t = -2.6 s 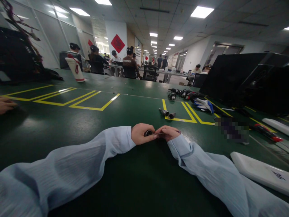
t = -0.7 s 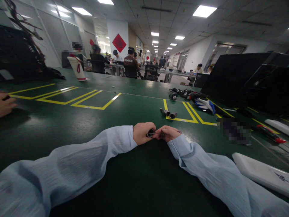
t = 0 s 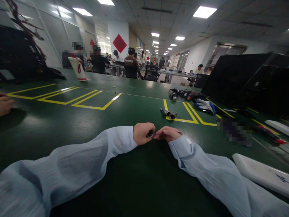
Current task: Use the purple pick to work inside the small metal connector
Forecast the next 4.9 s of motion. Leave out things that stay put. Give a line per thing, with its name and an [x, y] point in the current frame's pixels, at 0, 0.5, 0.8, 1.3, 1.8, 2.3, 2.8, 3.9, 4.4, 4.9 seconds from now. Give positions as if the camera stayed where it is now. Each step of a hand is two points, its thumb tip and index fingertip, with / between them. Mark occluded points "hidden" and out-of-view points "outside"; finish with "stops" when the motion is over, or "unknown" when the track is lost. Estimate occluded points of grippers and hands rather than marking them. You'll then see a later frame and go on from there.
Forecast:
right hand: [162, 133]/[158, 134] [164, 129]/[158, 132] [162, 132]/[158, 134] [163, 130]/[158, 132] [161, 134]/[157, 134] [163, 130]/[160, 129] [164, 133]/[162, 134] [164, 135]/[163, 134] [163, 132]/[162, 133] [163, 128]/[164, 131]

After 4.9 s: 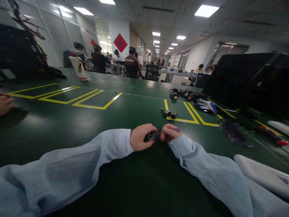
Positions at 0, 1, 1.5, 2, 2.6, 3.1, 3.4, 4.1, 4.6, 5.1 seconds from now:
small cylindrical metal connector: [150, 136] [144, 144] [142, 141] [143, 141] [142, 138] [142, 140] [141, 139] [144, 142] [141, 138] [142, 140]
purple-handled pick: [169, 131] [166, 155] [166, 145] [166, 148] stops
left hand: [153, 141]/[156, 135] [151, 151]/[146, 146] [152, 145]/[146, 143] [150, 144]/[146, 143] [151, 141]/[145, 141] [150, 142]/[145, 142] [150, 141]/[145, 141] [148, 143]/[145, 143] [151, 141]/[144, 141] [151, 142]/[145, 141]
right hand: [163, 129]/[164, 131] [161, 153]/[156, 157] [163, 144]/[159, 145] [162, 147]/[159, 148] [163, 147]/[160, 148] [162, 148]/[158, 149] [160, 149]/[157, 149] [161, 148]/[158, 151] stops

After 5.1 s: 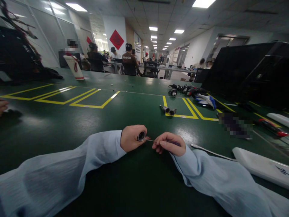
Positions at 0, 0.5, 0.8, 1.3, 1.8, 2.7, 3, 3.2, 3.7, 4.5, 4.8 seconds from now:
small cylindrical metal connector: [141, 136] [139, 135] [141, 137] [141, 139] [144, 141] [144, 142] [144, 143] [144, 142] [144, 141] [144, 120] [144, 116]
purple-handled pick: [164, 142] [164, 143] [166, 142] [165, 141] [167, 142] [167, 145] [166, 146] [168, 145] [167, 146] [160, 123] [158, 116]
left hand: [149, 138]/[144, 137] [150, 137]/[143, 137] [149, 139]/[144, 139] [151, 144]/[145, 141] [151, 149]/[146, 141] [151, 154]/[147, 143] [152, 153]/[146, 143] [152, 153]/[147, 142] [152, 153]/[146, 142] [150, 124]/[146, 121] [150, 121]/[146, 118]
right hand: [160, 142]/[158, 144] [160, 144]/[157, 144] [163, 140]/[159, 143] [162, 140]/[159, 143] [160, 136]/[160, 145] [161, 138]/[159, 147] [159, 140]/[158, 150] [161, 140]/[159, 149] [160, 141]/[158, 150] [156, 117]/[154, 124] [153, 110]/[153, 116]

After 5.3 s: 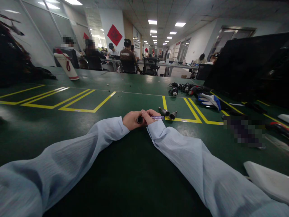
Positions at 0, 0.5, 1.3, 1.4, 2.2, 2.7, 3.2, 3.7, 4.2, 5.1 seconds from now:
small cylindrical metal connector: [140, 119] [139, 120] [138, 119] [138, 119] [136, 116] stops
left hand: [146, 123]/[144, 121] [144, 122]/[142, 121] [142, 122]/[139, 121] [142, 122]/[139, 121] [140, 119]/[139, 118] [140, 118]/[139, 117] stops
right hand: [141, 110]/[143, 116] [141, 109]/[142, 116] [137, 112]/[140, 117] [137, 113]/[140, 116] [141, 115]/[139, 114] stops

